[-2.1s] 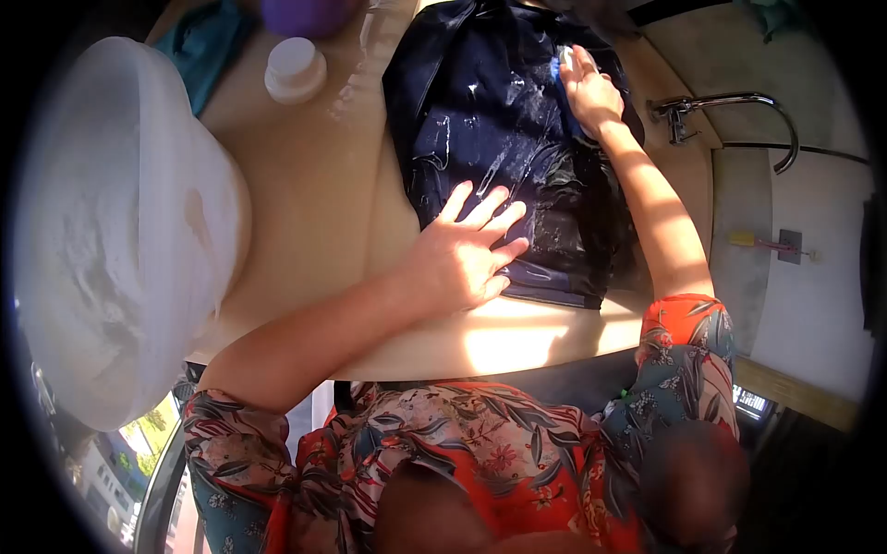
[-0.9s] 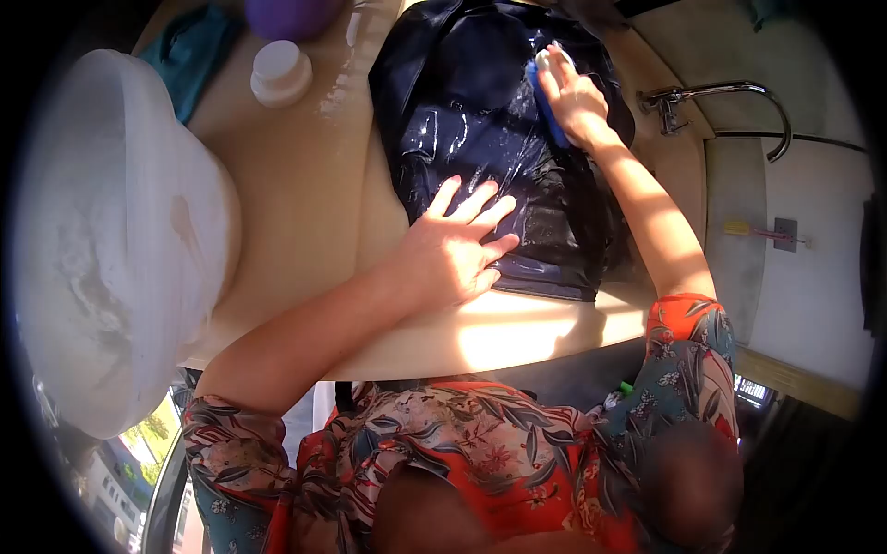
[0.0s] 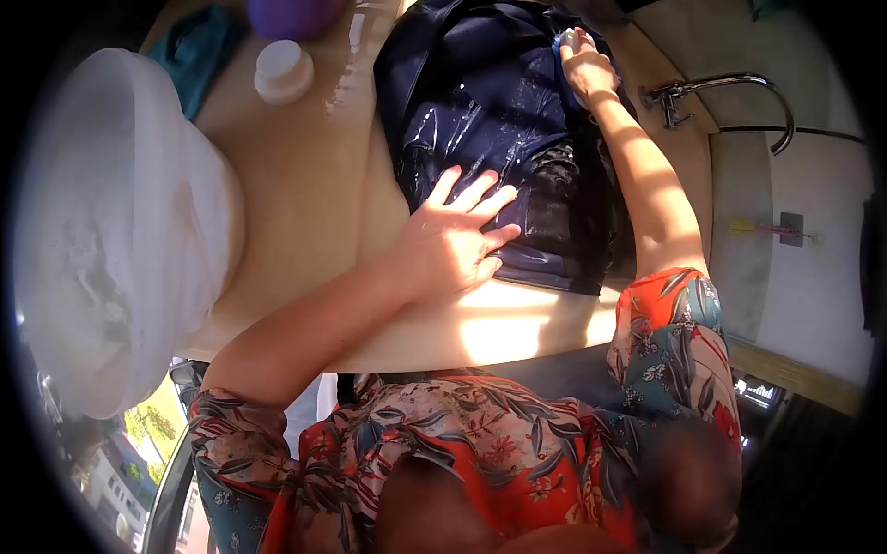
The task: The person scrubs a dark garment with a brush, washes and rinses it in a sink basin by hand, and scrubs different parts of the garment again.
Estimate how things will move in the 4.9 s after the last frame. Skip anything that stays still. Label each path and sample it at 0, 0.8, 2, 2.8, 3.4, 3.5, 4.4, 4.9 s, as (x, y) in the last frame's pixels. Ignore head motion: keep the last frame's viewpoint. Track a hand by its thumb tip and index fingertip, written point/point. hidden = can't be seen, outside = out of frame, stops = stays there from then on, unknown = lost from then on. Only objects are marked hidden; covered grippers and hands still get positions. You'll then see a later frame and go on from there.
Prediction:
dark navy garment: (502, 138) (499, 125) (497, 118) (488, 144) (486, 135) (492, 144) (510, 155) (534, 158)
white scrub brush with blue bristles: (570, 66) (475, 194) (453, 202) (506, 155) (517, 120) (564, 73) (586, 87) (632, 148)
left hand: (497, 263)/(512, 232) (446, 269)/(451, 259) (443, 260)/(443, 257) (436, 262)/(444, 255) (432, 254)/(448, 239) (436, 260)/(450, 244) (427, 240)/(444, 240) (414, 152)/(429, 159)
right hand: (562, 39)/(580, 33) (478, 196)/(478, 144) (486, 164)/(486, 121) (506, 133)/(513, 98) (517, 96)/(521, 69) (543, 52)/(555, 34) (572, 37)/(574, 39) (608, 174)/(618, 175)

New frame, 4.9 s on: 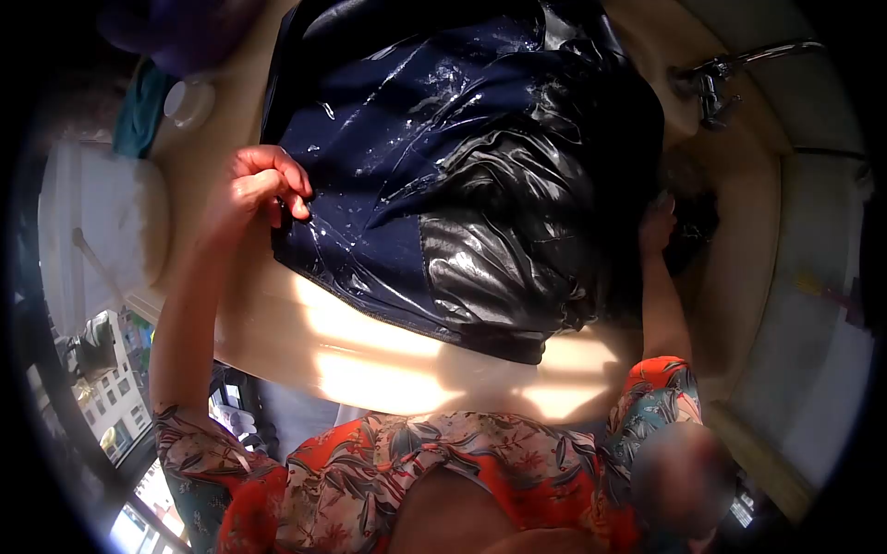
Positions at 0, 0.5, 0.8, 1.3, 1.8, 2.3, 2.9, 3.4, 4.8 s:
dark navy garment: (460, 173) (444, 183) (428, 202) (386, 204) (425, 196) (424, 210) (431, 219) (426, 222) (587, 240)
white scrub brush with blue bristles: (607, 133) (658, 226) (485, 65) (663, 315) (658, 282) stops
left hand: (280, 178)/(295, 185) (284, 175)/(296, 184) (296, 199)/(313, 207) (296, 199)/(308, 204) (301, 193)/(308, 197) (297, 188)/(303, 192) (293, 183)/(299, 190) (289, 185)/(297, 189) (597, 235)/(611, 191)
right hand: (652, 199)/(665, 201) (652, 199)/(663, 158) (485, 103)/(477, 49) (661, 290)/(675, 268) (532, 84)/(555, 64) (634, 130)/(612, 117) (644, 162)/(611, 152) (640, 164)/(606, 152) (663, 214)/(671, 197)

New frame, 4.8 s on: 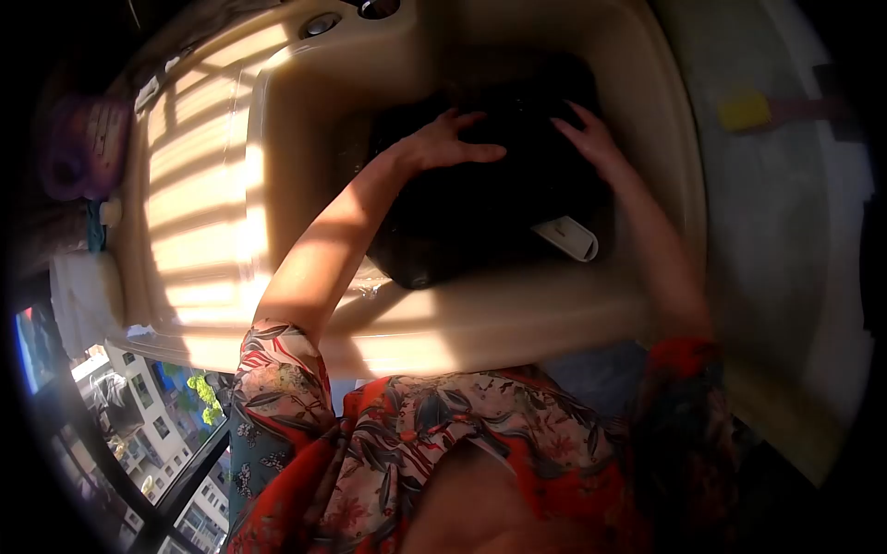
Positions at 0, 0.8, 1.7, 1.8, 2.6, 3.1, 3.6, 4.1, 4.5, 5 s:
dark navy garment: (478, 180) (488, 191) (471, 181) (467, 172) (443, 188) (396, 235) (390, 241) (303, 252) (300, 191) (290, 144)
left hand: (475, 170)/(479, 124) (460, 128)/(454, 118) (537, 275)/(566, 249) (511, 214)/(531, 176) (368, 127)/(373, 93) (369, 185)/(367, 160) (345, 202)/(343, 174) (61, 274)/(61, 217) (174, 170)/(207, 168) (184, 133)/(215, 127)
right hand: (557, 123)/(565, 105) (488, 105)/(500, 95) (544, 112)/(549, 98) (561, 105)/(557, 95) (536, 125)/(528, 97) (420, 182)/(424, 160) (414, 163)/(391, 152) (375, 18)/(332, 32) (243, 93)/(269, 58) (253, 202)/(237, 146)

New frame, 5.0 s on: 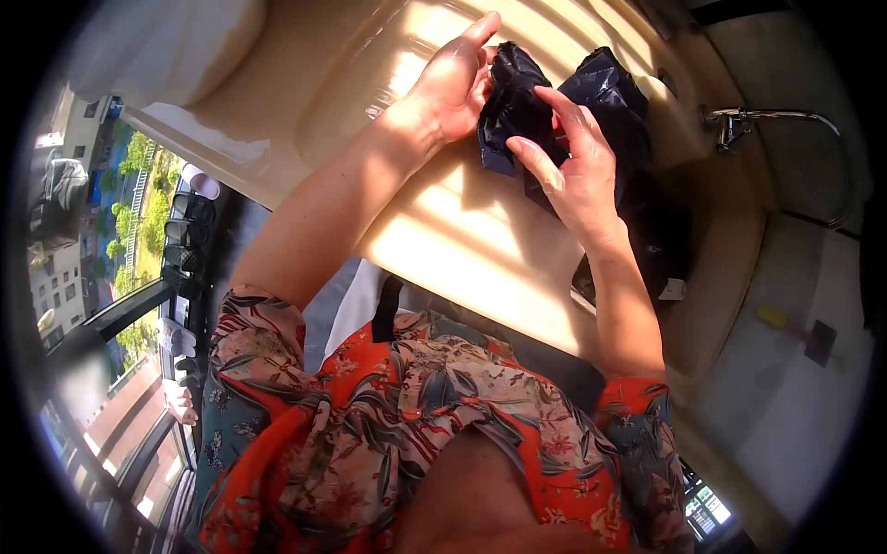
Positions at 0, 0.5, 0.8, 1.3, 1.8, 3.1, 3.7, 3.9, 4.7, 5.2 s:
dark navy garment: (596, 152) (599, 169) (572, 179) (555, 171) (570, 185) (589, 160) (627, 175) (606, 170) (598, 165) (593, 161)
left hand: (493, 22)/(527, 55) (532, 113)/(503, 148) (503, 117)/(488, 144) (411, 69)/(424, 29) (519, 76)/(512, 86) (538, 84)/(549, 95) (591, 83)/(597, 99) (573, 85)/(577, 105) unknown
right hand: (516, 144)/(544, 96) (524, 117)/(550, 98) (520, 111)/(527, 107) (551, 129)/(533, 106) (555, 156)/(558, 113) (614, 120)/(610, 88) outside (198, 50)/(214, 42) unknown

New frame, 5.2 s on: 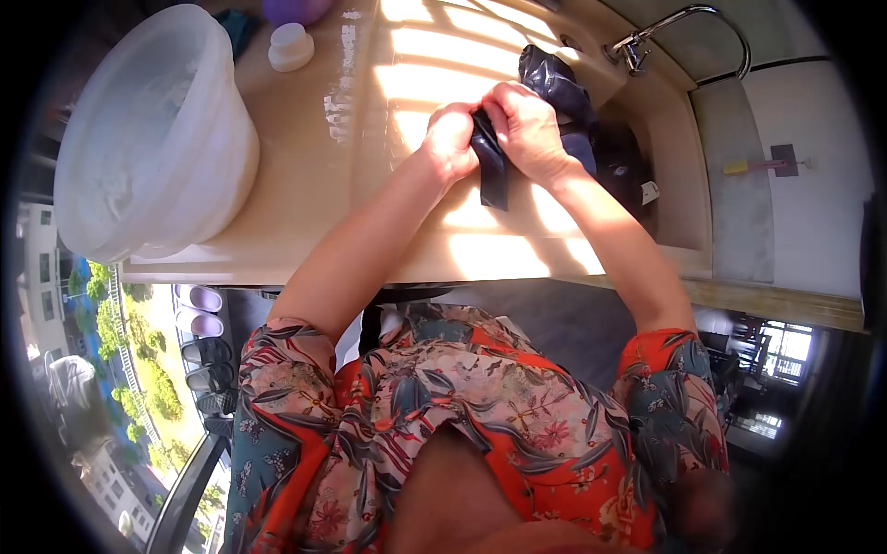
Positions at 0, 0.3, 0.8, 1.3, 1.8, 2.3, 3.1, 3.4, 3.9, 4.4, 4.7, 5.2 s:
dark navy garment: (571, 132) (574, 134) (538, 160) (529, 148) (532, 128) (520, 143) (519, 146) (488, 140) (495, 147) (499, 131) (492, 140) (492, 178)
left hand: (483, 102)/(504, 105) (478, 95)/(499, 97) (493, 115)/(490, 100) (479, 133)/(456, 129) (437, 120)/(427, 79) (432, 130)/(429, 81) (448, 125)/(439, 122) (412, 98)/(408, 92) (397, 100)/(422, 104) (400, 93)/(417, 99) (411, 92)/(424, 106) (441, 109)/(442, 81)
right hand: (495, 104)/(494, 101) (497, 111)/(496, 104) (514, 122)/(513, 115) (494, 89)/(496, 90) (433, 100)/(426, 95) (446, 98)/(437, 92) (490, 83)/(503, 88) (460, 75)/(460, 77) (401, 98)/(411, 107) (402, 77)/(413, 98) (419, 74)/(423, 92) (437, 130)/(452, 123)

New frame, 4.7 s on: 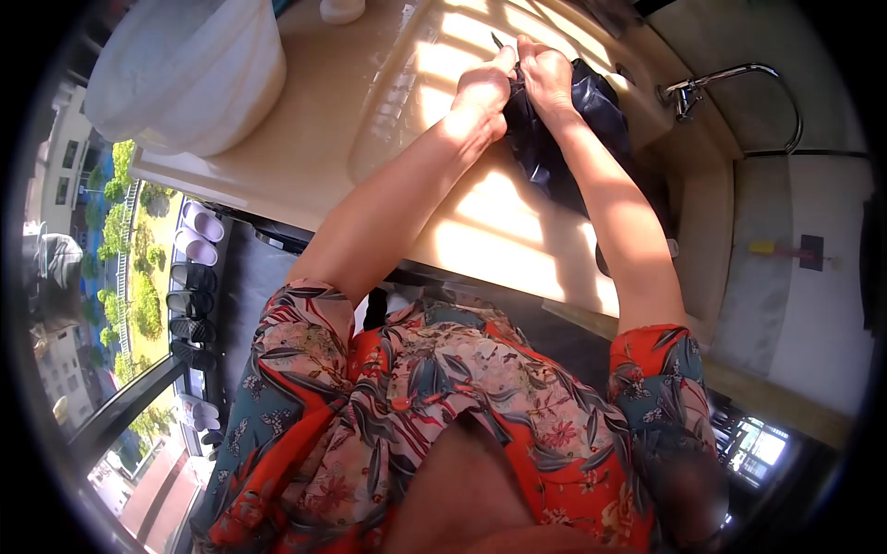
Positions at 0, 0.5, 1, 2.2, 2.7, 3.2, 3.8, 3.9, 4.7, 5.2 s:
dark navy garment: (571, 127) (563, 165) (582, 147) (570, 126) (601, 139) (594, 127) (597, 126) (574, 138) (562, 119) (599, 144)
left hand: (502, 48)/(512, 66) (527, 77)/(534, 53) (525, 73)/(516, 60) (534, 68)/(539, 67) (520, 53)/(531, 73) (516, 48)/(524, 67) (522, 43)/(533, 65) (549, 42)/(556, 66) (534, 54)/(545, 58) (509, 50)/(532, 63)
right hand: (512, 38)/(509, 61) (524, 88)/(538, 91) (595, 112)/(595, 110) (594, 90)/(591, 73) (524, 59)/(525, 76) (527, 46)/(529, 61) (528, 51)/(528, 63) (563, 49)/(559, 65) (585, 68)/(576, 63) (501, 39)/(500, 66)

